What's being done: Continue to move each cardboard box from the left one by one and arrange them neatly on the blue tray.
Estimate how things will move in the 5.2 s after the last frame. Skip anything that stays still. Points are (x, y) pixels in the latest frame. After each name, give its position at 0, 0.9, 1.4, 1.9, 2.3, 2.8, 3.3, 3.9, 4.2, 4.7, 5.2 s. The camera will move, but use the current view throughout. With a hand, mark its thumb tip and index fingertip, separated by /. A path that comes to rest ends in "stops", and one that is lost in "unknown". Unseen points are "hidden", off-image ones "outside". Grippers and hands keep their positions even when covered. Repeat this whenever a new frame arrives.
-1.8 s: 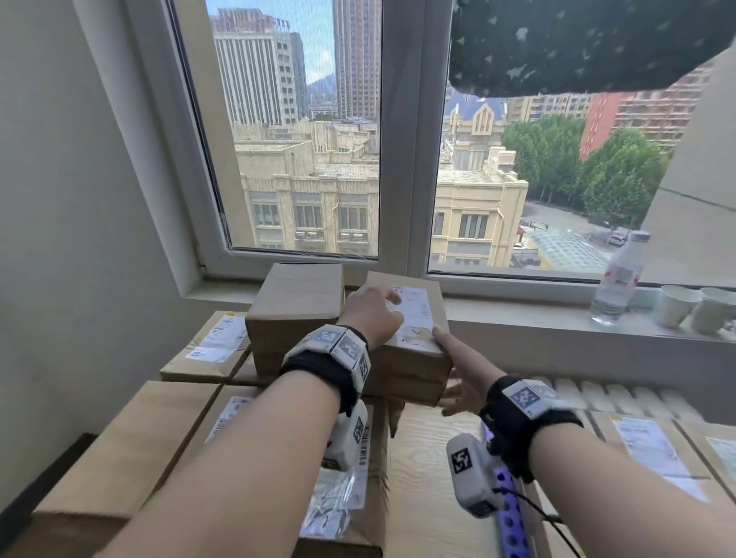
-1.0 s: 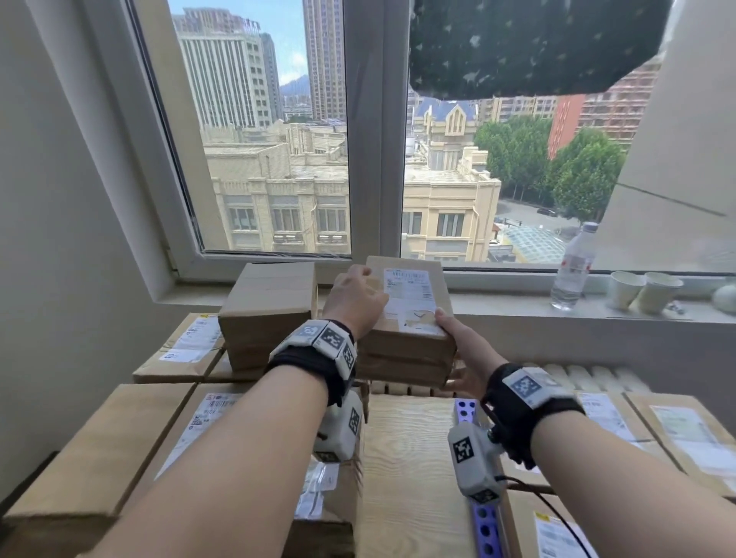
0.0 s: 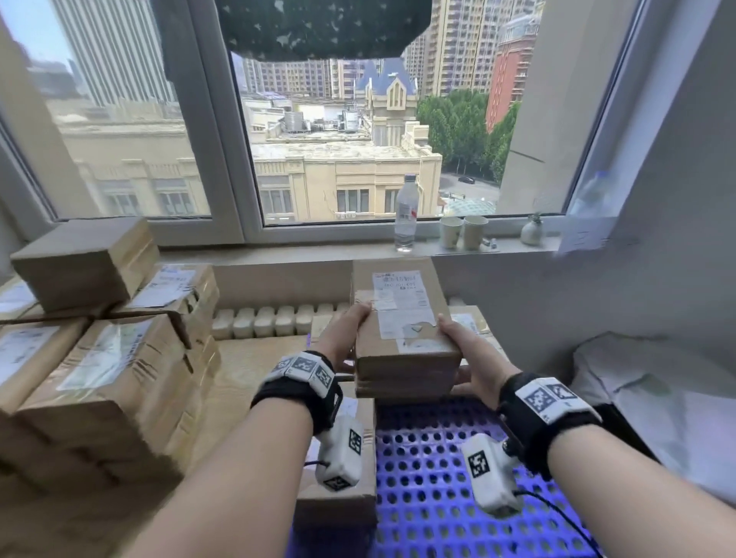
cardboard box with torn label: (403, 322) (432, 433) (420, 435) (418, 436) (419, 458) stops
cardboard box with yellow-cornered label: (87, 262) (87, 262) (87, 262) (87, 262) (87, 262) (87, 262) (110, 260) (134, 261) (116, 232) (176, 230) (307, 291)
left hand: (366, 305)/(375, 326) (380, 406)/(371, 387) (368, 429)/(351, 391) (368, 428)/(348, 391) (314, 399)/(320, 375) (157, 327)/(171, 322) (18, 238)/(16, 227) (42, 222)/(60, 249) outside/(26, 215) (60, 193)/(113, 217) (222, 245)/(232, 285)
right hand: (437, 316)/(429, 335) (444, 412)/(455, 422) (439, 425)/(438, 428) (439, 421)/(444, 409) (377, 380)/(382, 363) (227, 339)/(248, 334) (106, 253)/(141, 253) (101, 244)/(128, 259) (85, 222)/(116, 233) (102, 272)/(164, 222) (306, 364)/(323, 234)

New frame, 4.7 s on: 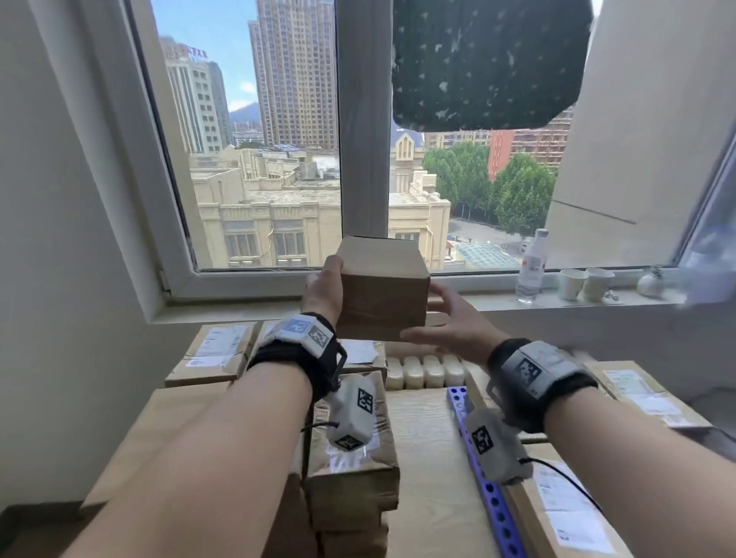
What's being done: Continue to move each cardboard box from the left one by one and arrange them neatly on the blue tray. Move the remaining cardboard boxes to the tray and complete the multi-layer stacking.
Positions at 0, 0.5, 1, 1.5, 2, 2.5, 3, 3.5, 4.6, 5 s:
cardboard box with yellow-cornered label: (383, 288) (595, 362) outside outside outside outside outside outside (735, 485) (735, 485)
left hand: (338, 257)/(346, 276) (561, 314)/(580, 354) outside outside outside outside (733, 431)/(692, 412) (696, 477)/(684, 456) (665, 469)/(661, 473) (620, 490)/(599, 472)
right hand: (401, 336)/(424, 284) (669, 439)/(715, 309) outside outside outside outside outside outside/(734, 493) (701, 482)/(679, 470) (668, 495)/(646, 484)

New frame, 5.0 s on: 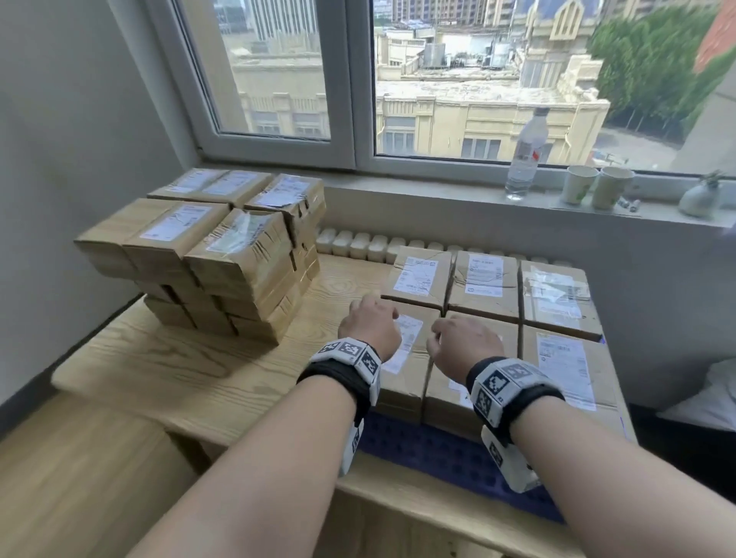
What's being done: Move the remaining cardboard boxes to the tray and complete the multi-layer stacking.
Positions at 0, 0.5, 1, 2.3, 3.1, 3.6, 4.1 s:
cardboard box with glossy label: (118, 234) (118, 234) (118, 234) (101, 225) (32, 172) (85, 172) (230, 223)
left hand: (390, 318)/(395, 310) (213, 293)/(224, 291) (90, 276)/(106, 271) (100, 228)/(111, 256) (2, 143)/(53, 188) (62, 134)/(84, 177) (172, 126)/(239, 194)
right hand: (429, 333)/(433, 329) (243, 309)/(258, 309) (113, 287)/(128, 292) (81, 234)/(97, 234) (57, 224)/(22, 134) (101, 231)/(78, 132) (200, 244)/(285, 194)

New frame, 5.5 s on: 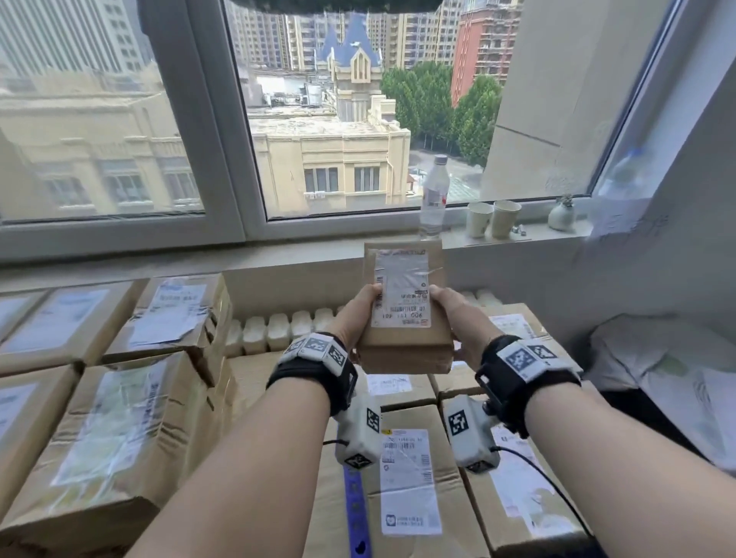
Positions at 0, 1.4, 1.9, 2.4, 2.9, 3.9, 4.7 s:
cardboard box with glossy label: (404, 305) (394, 338) (394, 335) (389, 327) stops
cardboard box with scribbled label: (21, 420) (21, 420) (21, 420) (21, 420) (21, 420) (21, 420) outside
left hand: (381, 283)/(399, 309) (386, 314)/(363, 333) (375, 339)/(357, 332) (317, 363)/(308, 335) (141, 389)/(131, 357) outside outside
right hand: (427, 283)/(422, 293) (407, 325)/(407, 318) (419, 342)/(418, 318) (374, 357)/(369, 340) (196, 397)/(209, 369) outside/(6, 421) outside

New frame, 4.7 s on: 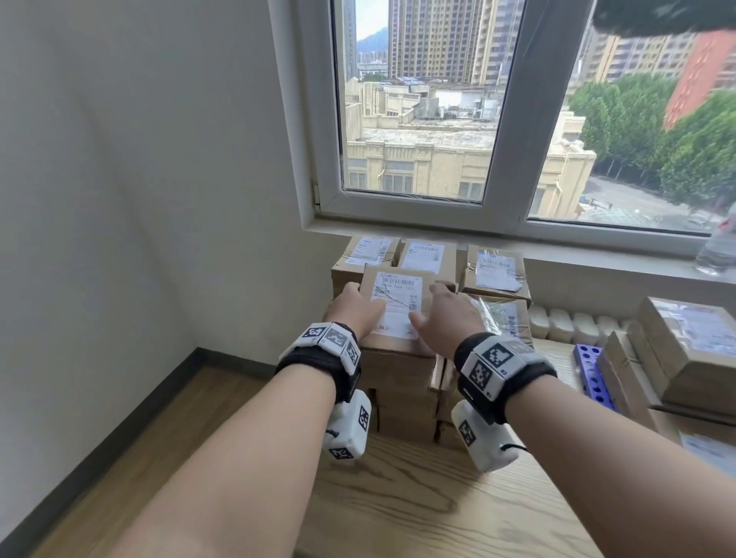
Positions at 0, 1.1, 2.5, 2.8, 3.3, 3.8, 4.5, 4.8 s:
cardboard box with scribbled label: (397, 311) (671, 300) outside outside outside outside outside outside
left hand: (384, 301)/(367, 293) (652, 282)/(595, 255) outside outside outside outside outside outside
right hand: (413, 310)/(428, 291) outside outside outside outside outside outside outside

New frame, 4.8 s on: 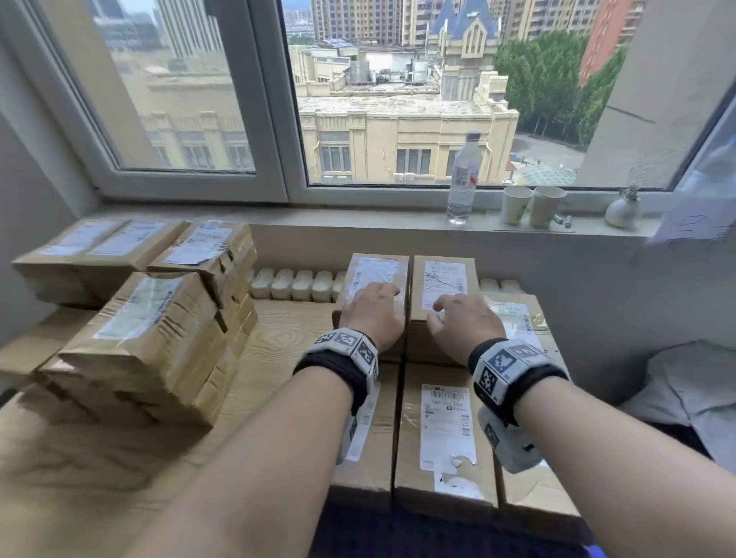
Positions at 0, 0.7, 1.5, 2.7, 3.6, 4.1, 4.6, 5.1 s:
crumpled tape-covered cardboard box: (144, 322) (144, 322) (165, 323) (187, 321) (354, 333) (484, 341) (544, 306) (528, 302)
left hand: (396, 305)/(396, 286) (238, 317)/(241, 296) (101, 289)/(107, 274) (127, 304)/(133, 303) (313, 308)/(322, 323) (461, 319)/(449, 329) (508, 254)/(501, 282) (470, 274)/(475, 263)
right hand: (432, 308)/(435, 305) (264, 324)/(276, 326) (149, 309)/(179, 302) (144, 318)/(192, 325) (337, 343)/(356, 350) (530, 366)/(514, 372) (586, 313)/(571, 323) (561, 295)/(549, 309)

